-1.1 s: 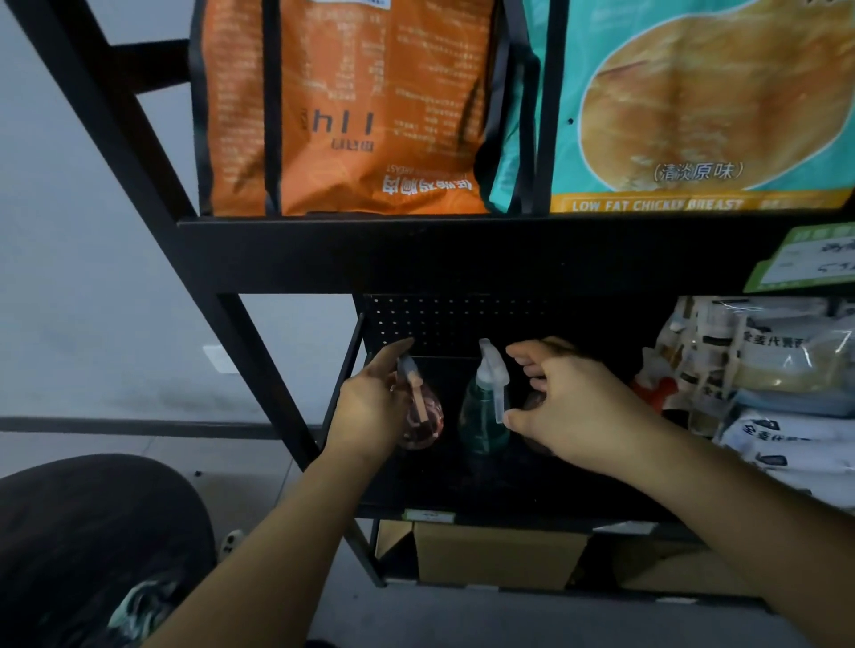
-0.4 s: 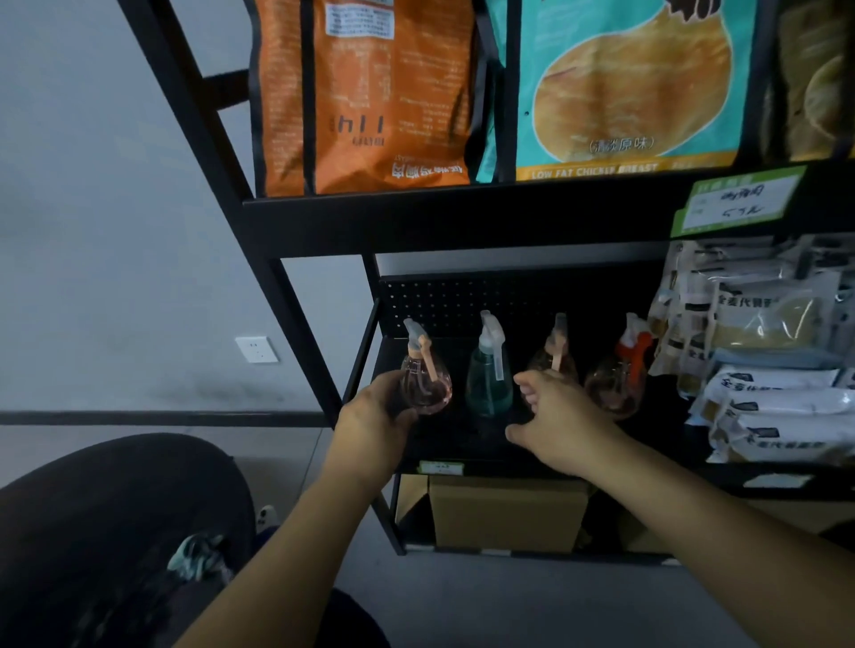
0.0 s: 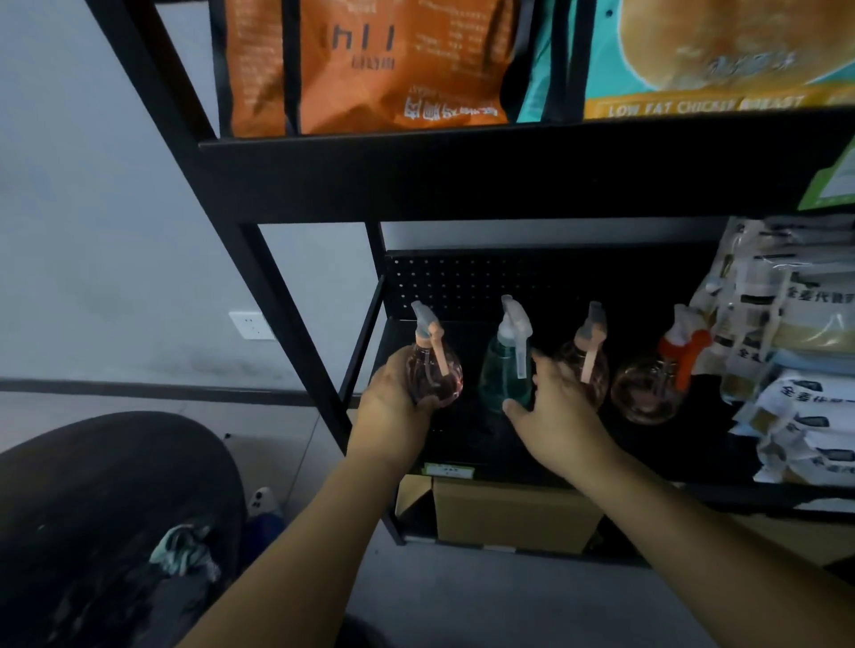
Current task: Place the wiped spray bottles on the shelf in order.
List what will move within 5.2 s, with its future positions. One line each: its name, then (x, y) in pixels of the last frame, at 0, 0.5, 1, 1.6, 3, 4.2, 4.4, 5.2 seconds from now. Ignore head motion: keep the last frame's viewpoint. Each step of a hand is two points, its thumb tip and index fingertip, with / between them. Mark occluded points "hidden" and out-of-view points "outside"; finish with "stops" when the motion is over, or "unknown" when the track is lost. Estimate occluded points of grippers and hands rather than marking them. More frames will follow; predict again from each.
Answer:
pink spray bottle with peach trigger: (433, 366) (434, 361) (425, 360) (412, 358) stops
green spray bottle with white trigger: (506, 366) (488, 364) (479, 360) (465, 358) stops
pink spray bottle with peach trigger: (584, 365) (584, 365) (584, 365) (584, 365) (584, 365) (584, 365) (585, 371) (548, 365)
pink spray bottle with red trigger: (655, 378) (655, 378) (655, 378) (655, 378) (655, 378) (655, 378) (658, 378) (605, 368)
left hand: (432, 400)/(425, 351) (441, 375)/(414, 335) (433, 373)/(407, 336) (410, 371)/(397, 333) (413, 392)/(380, 339) (584, 419)/(555, 361) (582, 402)/(556, 348) (556, 379)/(529, 338)
right hand: (505, 397)/(532, 344) (484, 380)/(506, 338) (474, 377)/(492, 333) (459, 376)/(476, 335) (467, 391)/(495, 339) (672, 423)/(697, 391) (666, 398)/(704, 358) (607, 382)/(613, 344)

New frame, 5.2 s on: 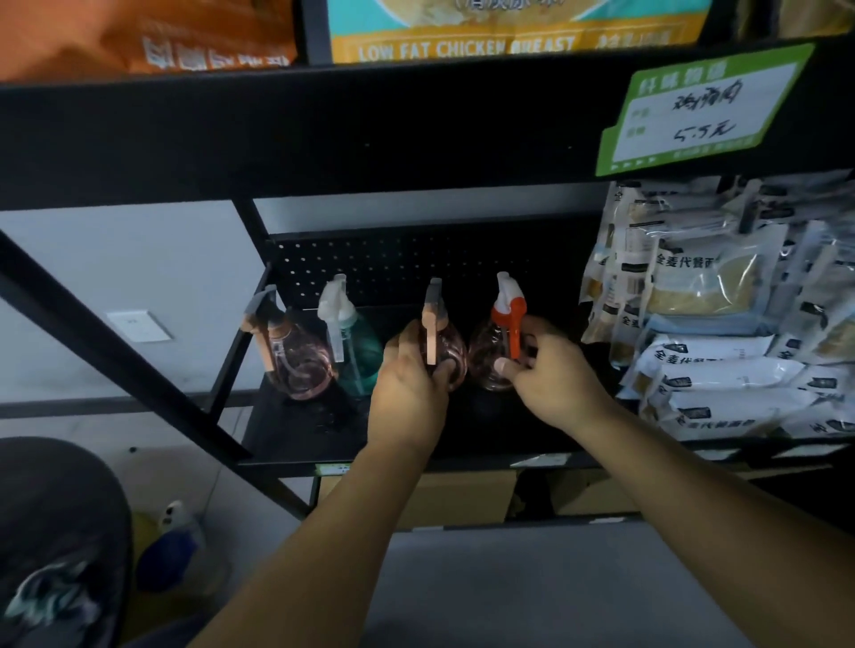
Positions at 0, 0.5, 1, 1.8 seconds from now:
pink spray bottle with peach trigger: (442, 347) (423, 344) stops
pink spray bottle with red trigger: (498, 346) (478, 346) stops
left hand: (447, 363)/(419, 322) (425, 358)/(395, 319) (426, 360)/(397, 321) (426, 362)/(400, 337)
right hand: (498, 361)/(503, 321) (477, 361)/(484, 317) stops

